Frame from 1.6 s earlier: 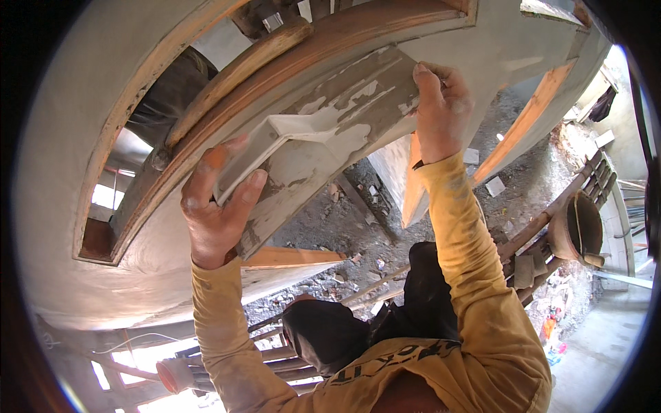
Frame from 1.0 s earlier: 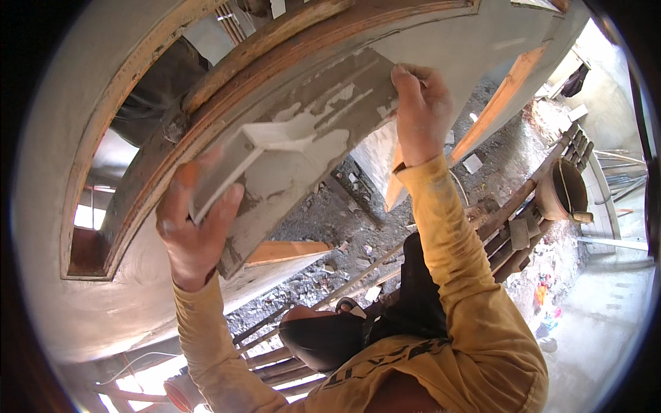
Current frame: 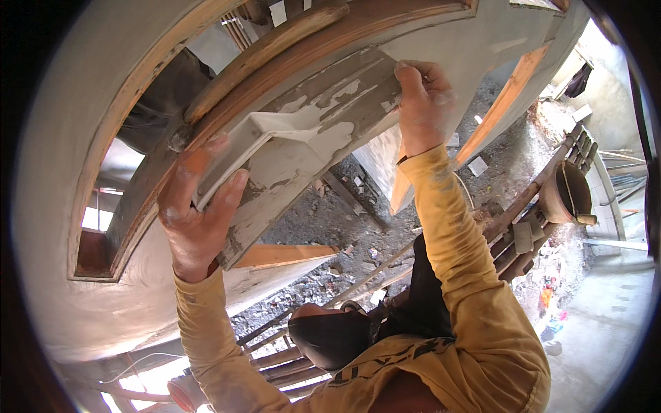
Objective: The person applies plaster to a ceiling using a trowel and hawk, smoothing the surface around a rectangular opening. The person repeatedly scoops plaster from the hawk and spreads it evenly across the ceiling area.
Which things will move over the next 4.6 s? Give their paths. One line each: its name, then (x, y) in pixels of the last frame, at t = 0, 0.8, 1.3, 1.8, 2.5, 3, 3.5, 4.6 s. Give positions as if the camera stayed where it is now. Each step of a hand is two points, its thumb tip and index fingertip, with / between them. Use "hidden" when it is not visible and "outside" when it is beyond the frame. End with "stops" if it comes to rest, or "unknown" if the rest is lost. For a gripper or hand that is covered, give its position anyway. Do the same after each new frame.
large rectangular plastering trowel with white handle: (305, 145) (312, 221) (457, 122) (306, 129) (270, 144) (302, 110) (397, 56) (405, 61)
left hand: (236, 175)/(220, 143) (303, 279)/(274, 268) (448, 198)/(469, 175) (443, 252)/(438, 221) (443, 255)/(437, 224) (435, 253)/(428, 225) (424, 248)/(417, 226) (421, 246)/(414, 226)
right hand: (403, 67)/(398, 68) (456, 150)/(445, 134) (468, 151)/(466, 130) (371, 122)/(368, 80) (282, 142)/(288, 94) (318, 99)/(325, 61) (424, 42)/(423, 18) (430, 36)/(436, 23)

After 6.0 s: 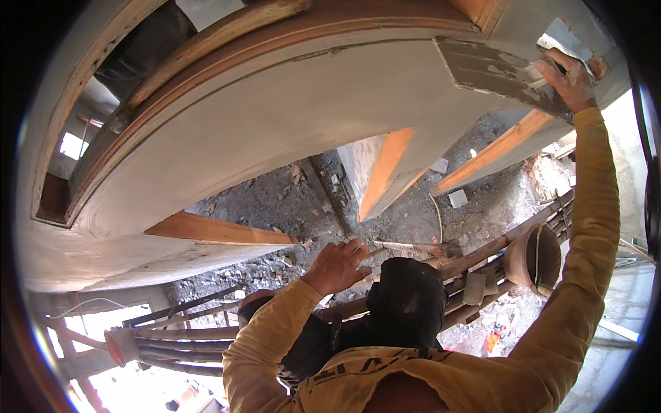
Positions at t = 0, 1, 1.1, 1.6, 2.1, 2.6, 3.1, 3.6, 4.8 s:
large rectangular plastering trowel with white handle: (511, 75) (449, 286) (444, 290) (448, 299) stops
small sponge float with dark handle: (490, 281) (490, 281) (490, 281) (484, 277) (487, 285) (457, 219) (300, 205) (222, 230) (211, 231)
left hand: (366, 272)/(364, 251) (331, 249)/(328, 232) (327, 246)/(323, 230) (310, 239)/(304, 227) (323, 254)/(314, 243) (327, 240)/(313, 224) (201, 289)/(193, 281) (102, 216)/(88, 203) (102, 145)/(102, 131)
right hand: (536, 65)/(544, 56) (434, 307)/(446, 310) (428, 310)/(440, 312) (478, 283)/(489, 278) (482, 287)/(486, 283) (463, 227)/(463, 211) (310, 212)/(292, 172) (232, 220)/(233, 193) (223, 208)/(213, 193)

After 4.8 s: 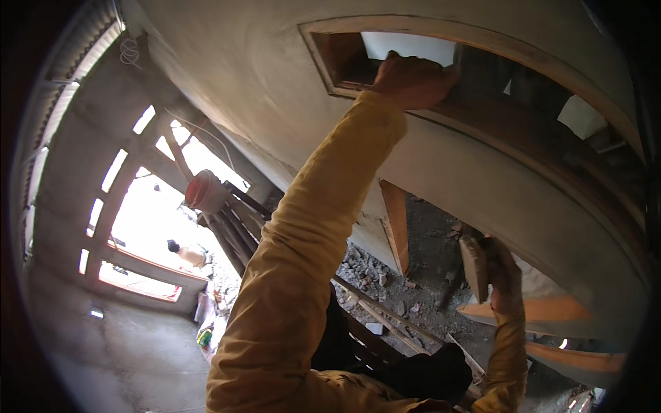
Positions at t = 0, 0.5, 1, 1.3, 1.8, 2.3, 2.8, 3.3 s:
small sponge float with dark handle: (474, 267) (443, 197) (337, 223) (352, 244) (388, 262) (502, 359) outside outside
orange plastic bucket: (205, 192) (205, 192) (205, 192) (199, 197) (210, 211) (307, 226) (463, 340) outside
left hand: (438, 82)/(444, 71) (256, 186)/(253, 177) (206, 207)/(197, 203) (189, 196)/(186, 197) (180, 183)/(177, 187) (273, 196)/(271, 197) (462, 304)/(472, 296) outside
right hand: (495, 261)/(490, 237) (434, 183)/(451, 162) (334, 214)/(346, 208) (351, 234)/(364, 233) (389, 255)/(404, 254) (506, 358)/(512, 349) outside outside

